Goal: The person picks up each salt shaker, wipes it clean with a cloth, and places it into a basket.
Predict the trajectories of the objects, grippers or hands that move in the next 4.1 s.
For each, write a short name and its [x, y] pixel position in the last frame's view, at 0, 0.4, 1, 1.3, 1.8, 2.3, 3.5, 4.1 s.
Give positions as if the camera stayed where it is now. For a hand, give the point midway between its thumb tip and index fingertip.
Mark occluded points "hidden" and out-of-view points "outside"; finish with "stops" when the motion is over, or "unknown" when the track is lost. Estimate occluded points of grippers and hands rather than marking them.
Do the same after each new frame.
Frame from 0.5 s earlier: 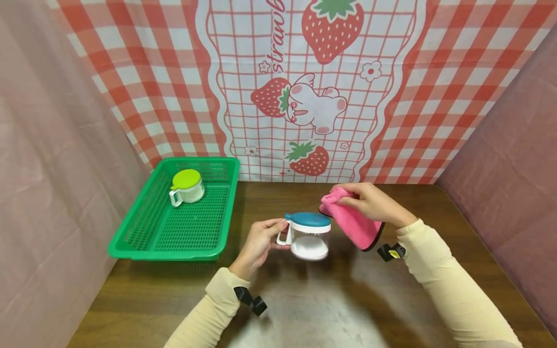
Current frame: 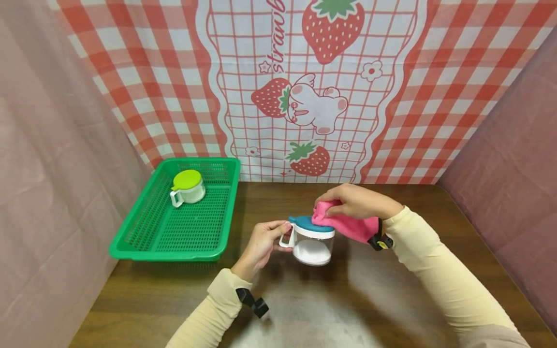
pink cloth with black trim: [346, 222] [341, 224] [329, 224] [330, 224] [337, 223] [343, 226] [341, 230] [332, 233]
right hand: [324, 212] [318, 214] [308, 212] [309, 212] [316, 211] [323, 213] [320, 215] [310, 220]

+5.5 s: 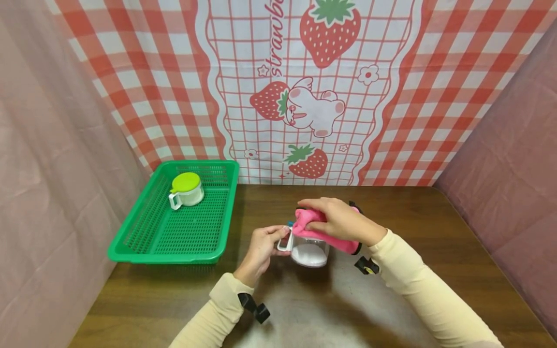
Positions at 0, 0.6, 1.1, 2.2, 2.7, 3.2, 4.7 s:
clear salt shaker with blue lid: [310, 248] [305, 244] [302, 241] [307, 244] [309, 244] [305, 237] [297, 225]
pink cloth with black trim: [324, 232] [324, 230] [325, 227] [339, 238] [338, 243] [336, 245] [333, 252]
left hand: [295, 228] [291, 226] [289, 224] [292, 227] [294, 227] [290, 222] [280, 217]
right hand: [307, 218] [314, 221] [321, 222] [335, 221] [335, 223] [335, 229] [332, 234]

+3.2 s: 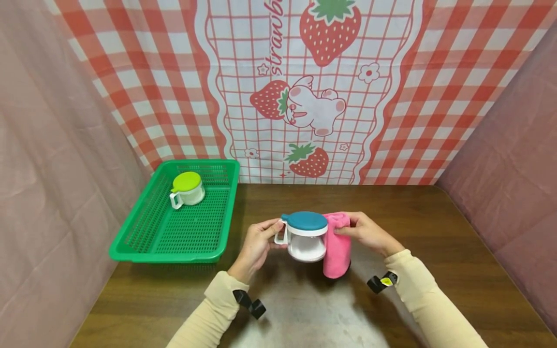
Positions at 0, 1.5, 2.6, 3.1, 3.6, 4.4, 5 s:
clear salt shaker with blue lid: [305, 236] [297, 224] [295, 225] [294, 225] [292, 219] [283, 205] [271, 196]
pink cloth with black trim: [337, 245] [334, 251] [339, 256] [346, 252] [351, 249] [364, 242] [366, 243]
left hand: [290, 221] [281, 216] [280, 218] [279, 217] [278, 213] [268, 200] [256, 189]
right hand: [336, 228] [332, 233] [337, 239] [342, 234] [347, 230] [361, 224] [363, 224]

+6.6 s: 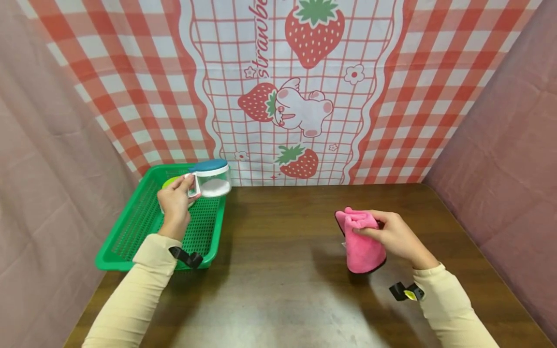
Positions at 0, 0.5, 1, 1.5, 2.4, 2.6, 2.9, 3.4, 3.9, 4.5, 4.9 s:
clear salt shaker with blue lid: [212, 178] [199, 177] [201, 180] [208, 183] [206, 188] [205, 189] stops
pink cloth with black trim: [362, 242] [363, 241] [365, 241] [364, 241] [362, 241] [361, 241] [362, 241] [367, 247] [370, 253] [373, 256] [373, 260]
left hand: [199, 173] [188, 172] [192, 175] [201, 179] [200, 187] [200, 191] [200, 193] [198, 197] [199, 192] [211, 177] [226, 174]
right hand: [359, 223] [359, 222] [360, 222] [360, 223] [357, 223] [356, 224] [357, 225] [358, 230] [360, 235] [363, 239] [364, 243]

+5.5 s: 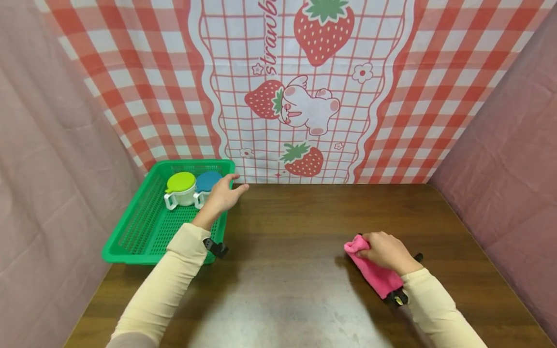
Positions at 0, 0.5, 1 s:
left hand: [249, 178] [263, 188] [277, 203]

